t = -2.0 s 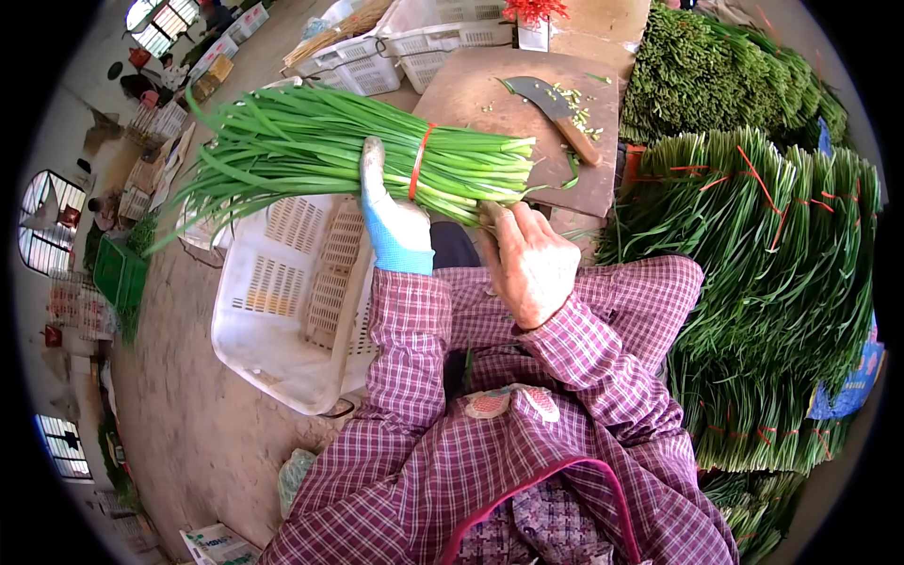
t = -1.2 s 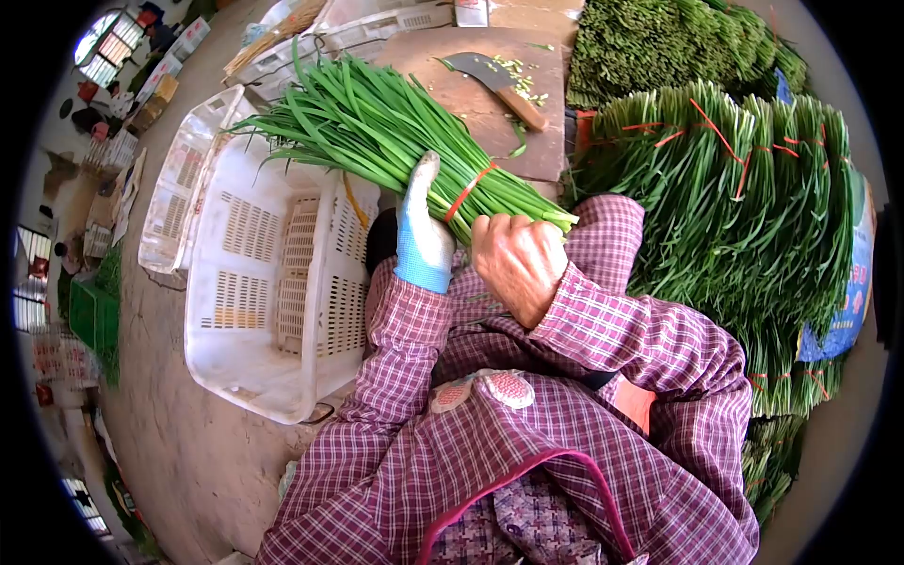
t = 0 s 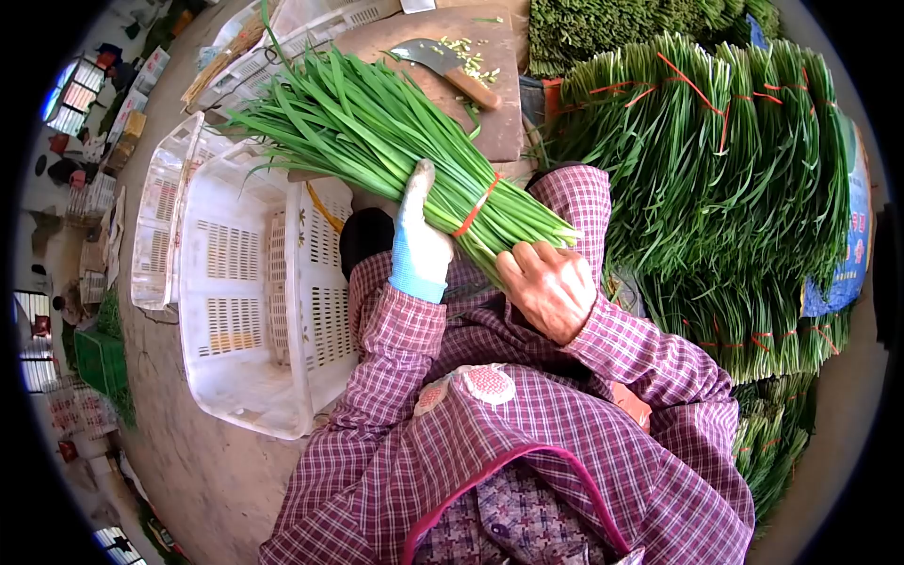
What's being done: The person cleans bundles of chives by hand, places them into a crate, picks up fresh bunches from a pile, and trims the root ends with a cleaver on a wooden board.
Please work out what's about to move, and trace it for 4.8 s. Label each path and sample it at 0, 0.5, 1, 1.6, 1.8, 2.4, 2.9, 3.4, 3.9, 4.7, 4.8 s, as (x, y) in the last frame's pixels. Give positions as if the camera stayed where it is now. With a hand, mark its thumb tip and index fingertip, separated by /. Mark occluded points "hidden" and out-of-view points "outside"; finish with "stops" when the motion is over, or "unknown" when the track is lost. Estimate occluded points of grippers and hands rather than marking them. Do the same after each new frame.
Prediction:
chive bundle with red tie: (407, 153) (389, 148) (343, 149) (277, 186) (269, 187) (251, 199) (222, 230) (218, 225) (221, 218) (213, 238) (214, 236)
left hand: (418, 169)/(431, 152) (401, 161)/(411, 142) (352, 163)/(361, 142) (242, 228)/(260, 177) (235, 238)/(256, 178) (228, 253)/(238, 189) (201, 274)/(208, 225) (202, 281)/(209, 217) (213, 277)/(218, 218) (202, 306)/(205, 238) (204, 307)/(205, 237)
right hand: (515, 277)/(518, 270) (493, 271)/(514, 255) (447, 255)/(452, 242) (450, 270)/(455, 248) (433, 266)/(443, 247) (403, 250)/(418, 240) (559, 196)/(572, 197) (348, 264)/(362, 249) (350, 253)/(374, 238) (387, 229)/(403, 216) (362, 237)/(380, 221)

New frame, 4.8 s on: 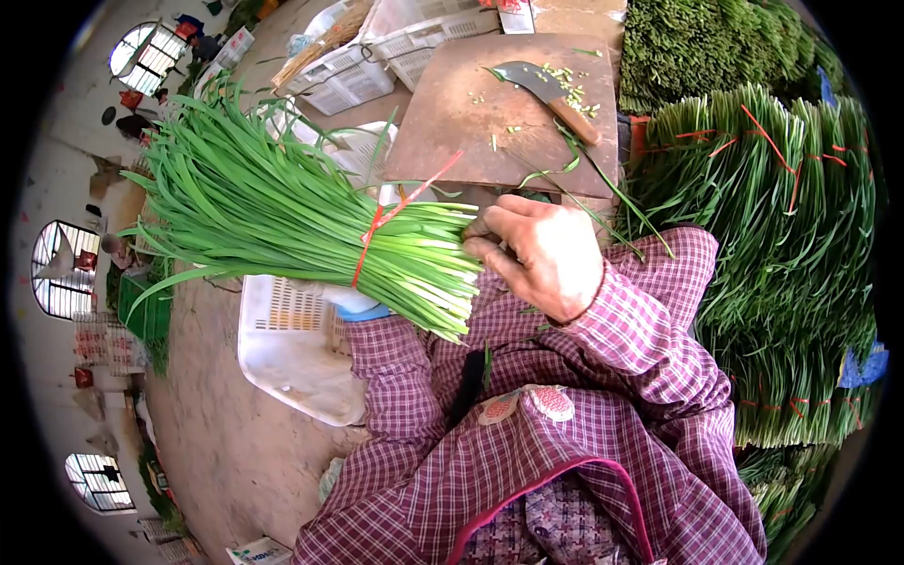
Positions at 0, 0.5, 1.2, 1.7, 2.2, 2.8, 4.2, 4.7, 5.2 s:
chive bundle with red tie: (308, 219) (321, 209) (286, 240) (308, 222) (290, 235) (367, 199) (319, 265) (375, 292) (396, 293)
left hand: (286, 284)/(297, 217) (296, 278)/(311, 207) (268, 293)/(274, 235) (281, 277)/(300, 211) (278, 290)/(295, 226) (314, 247)/(346, 202) (314, 300)/(309, 284) (370, 329)/(364, 318) (384, 329)/(378, 318)
right hand: (475, 250)/(493, 238) (475, 240)/(490, 231) (583, 216)/(587, 208) (465, 242)/(474, 228) (587, 219)/(595, 216) (434, 229)/(404, 202) (326, 238)/(333, 244) (337, 205)/(351, 191) (369, 237)/(372, 231)

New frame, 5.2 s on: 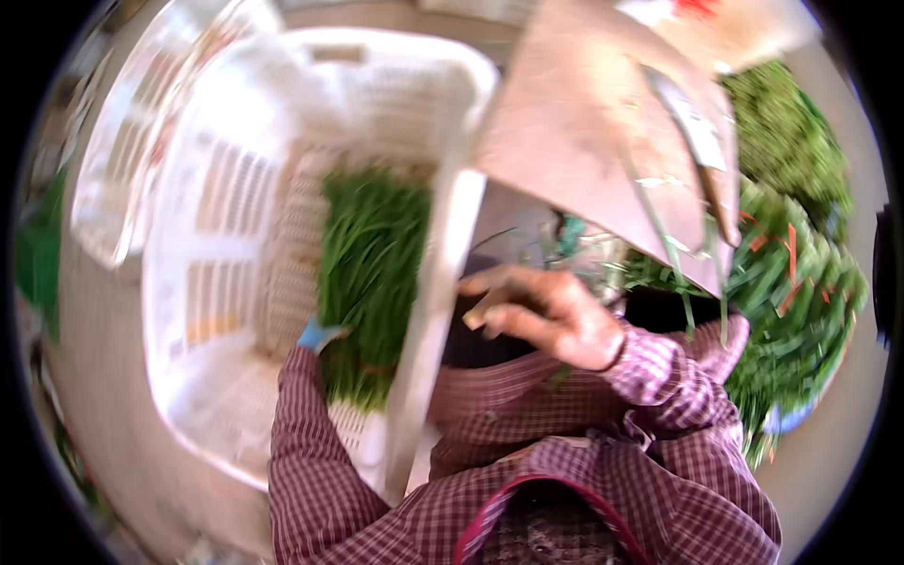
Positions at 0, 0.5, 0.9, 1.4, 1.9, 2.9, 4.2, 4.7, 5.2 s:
chive bundle with red tie: hidden hidden hidden (715, 416) (715, 416) (725, 411) (766, 272) (715, 286) (634, 281)
right hand: (493, 319)/(474, 291) (625, 360)/(620, 324) (740, 404)/(740, 387) (689, 425)/(694, 424) (712, 426)/(733, 422) (711, 428)/(731, 420) (751, 406)/(743, 336) (757, 383)/(740, 304) (757, 412)/(740, 406)

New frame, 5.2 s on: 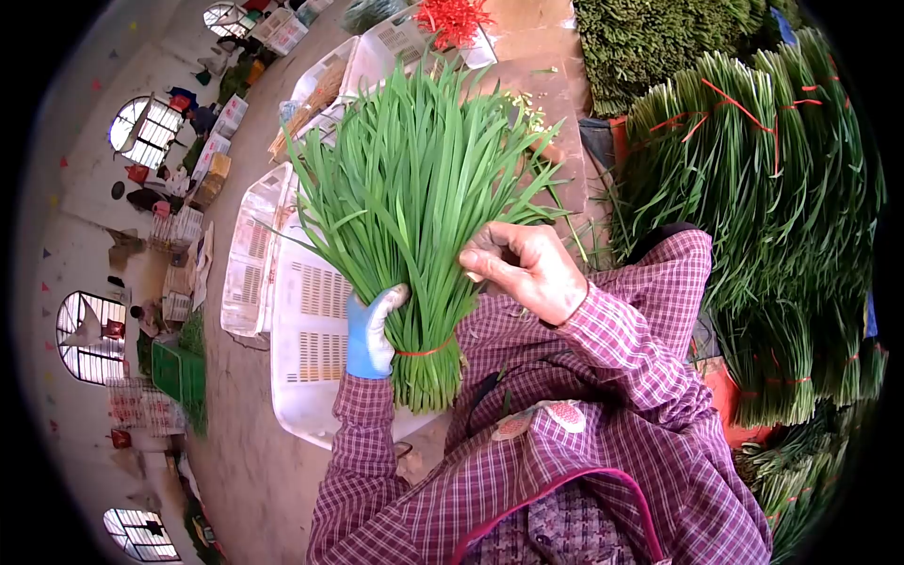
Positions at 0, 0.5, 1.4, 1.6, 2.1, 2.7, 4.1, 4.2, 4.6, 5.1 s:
chive bundle with red tie: (417, 240) (411, 229) (400, 217) (402, 225) (400, 231) (392, 234) (386, 236) stops
left hand: (389, 291)/(390, 275) (403, 262)/(402, 248) (389, 257)/(395, 240) (381, 263)/(394, 241) (390, 254)/(402, 237) (382, 258)/(391, 240) (382, 259)/(387, 243) (381, 261)/(387, 243) (376, 261)/(383, 243) (376, 260)/(379, 242)
right hand: (469, 257)/(477, 266) (443, 306)/(447, 293) (420, 387)/(421, 377) (438, 314)/(435, 309) (447, 301)/(447, 287) (448, 290)/(454, 267) (450, 276)/(448, 254) (451, 275)/(449, 252) (449, 274)/(443, 253) (435, 272)/(450, 252)

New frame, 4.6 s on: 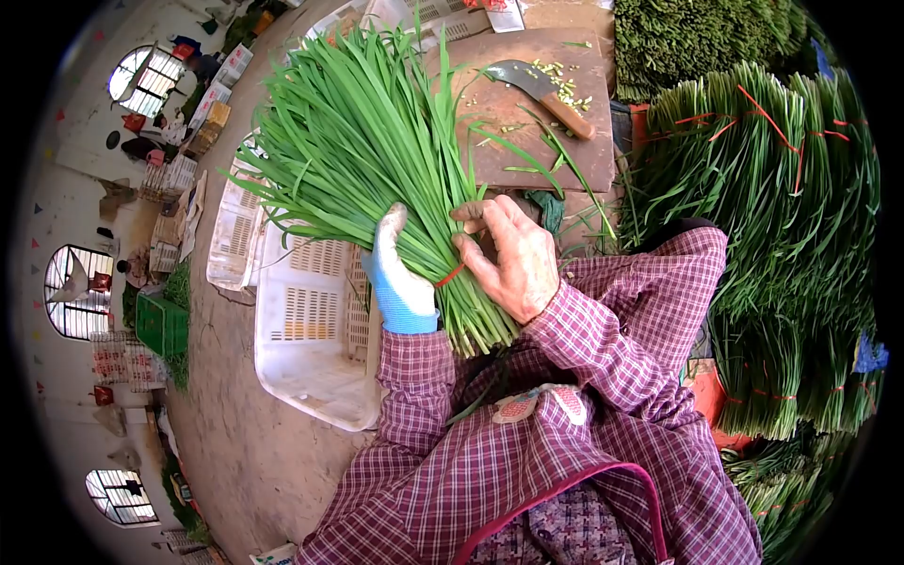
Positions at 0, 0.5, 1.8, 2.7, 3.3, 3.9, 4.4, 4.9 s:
chive bundle with red tie: (395, 191) (393, 190) (377, 212) (421, 219) (433, 219) (431, 226) (434, 224) (390, 210)
left hand: (386, 216)/(394, 198) (386, 216)/(390, 196) (359, 283)/(360, 261) (400, 297)/(395, 279) (394, 309)/(387, 288) (389, 311)/(386, 281) (391, 311)/(383, 280) (353, 279)/(367, 260)
right hand: (469, 239)/(465, 215) (454, 235)/(473, 214) (448, 232)/(431, 191) (470, 177)/(470, 160) (657, 64)/(627, 76) (512, 124)/(511, 91) (592, 34)/(578, 38) (616, 157)/(616, 145)

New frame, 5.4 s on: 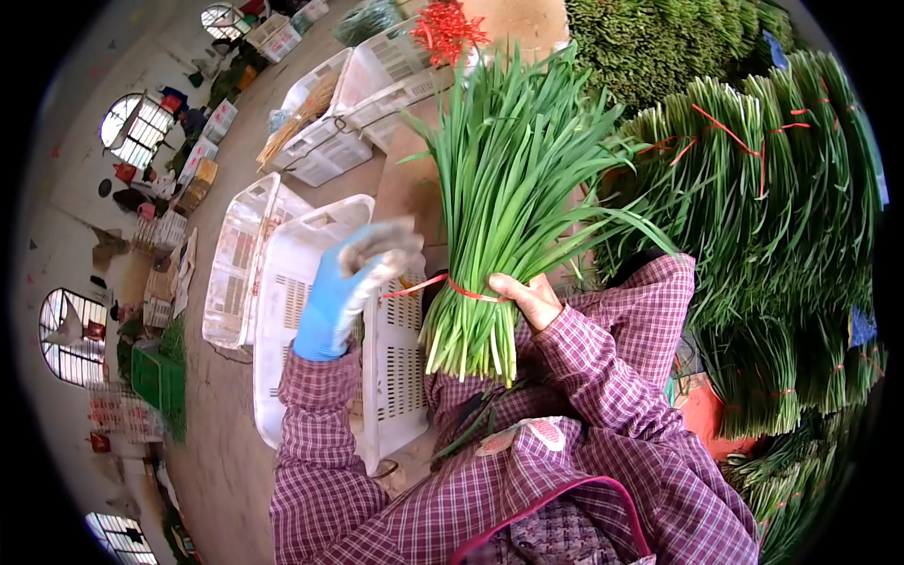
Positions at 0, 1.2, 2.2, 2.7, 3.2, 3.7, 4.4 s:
chive bundle with red tie: (501, 219) (404, 312) (393, 309) (391, 311) (396, 311) (394, 311) (396, 295)
left hand: (403, 261)/(400, 221) (360, 357)/(370, 347) (364, 362)/(375, 347) (364, 367)/(372, 348) (359, 362)/(366, 365) (360, 355)/(374, 347) (362, 327)/(377, 316)
right hand: (488, 282)/(481, 259) (485, 288)/(486, 271) (440, 272)/(444, 260) (431, 277)/(449, 263) (485, 194)/(484, 200) (460, 277)/(457, 264) (428, 344)/(426, 336)

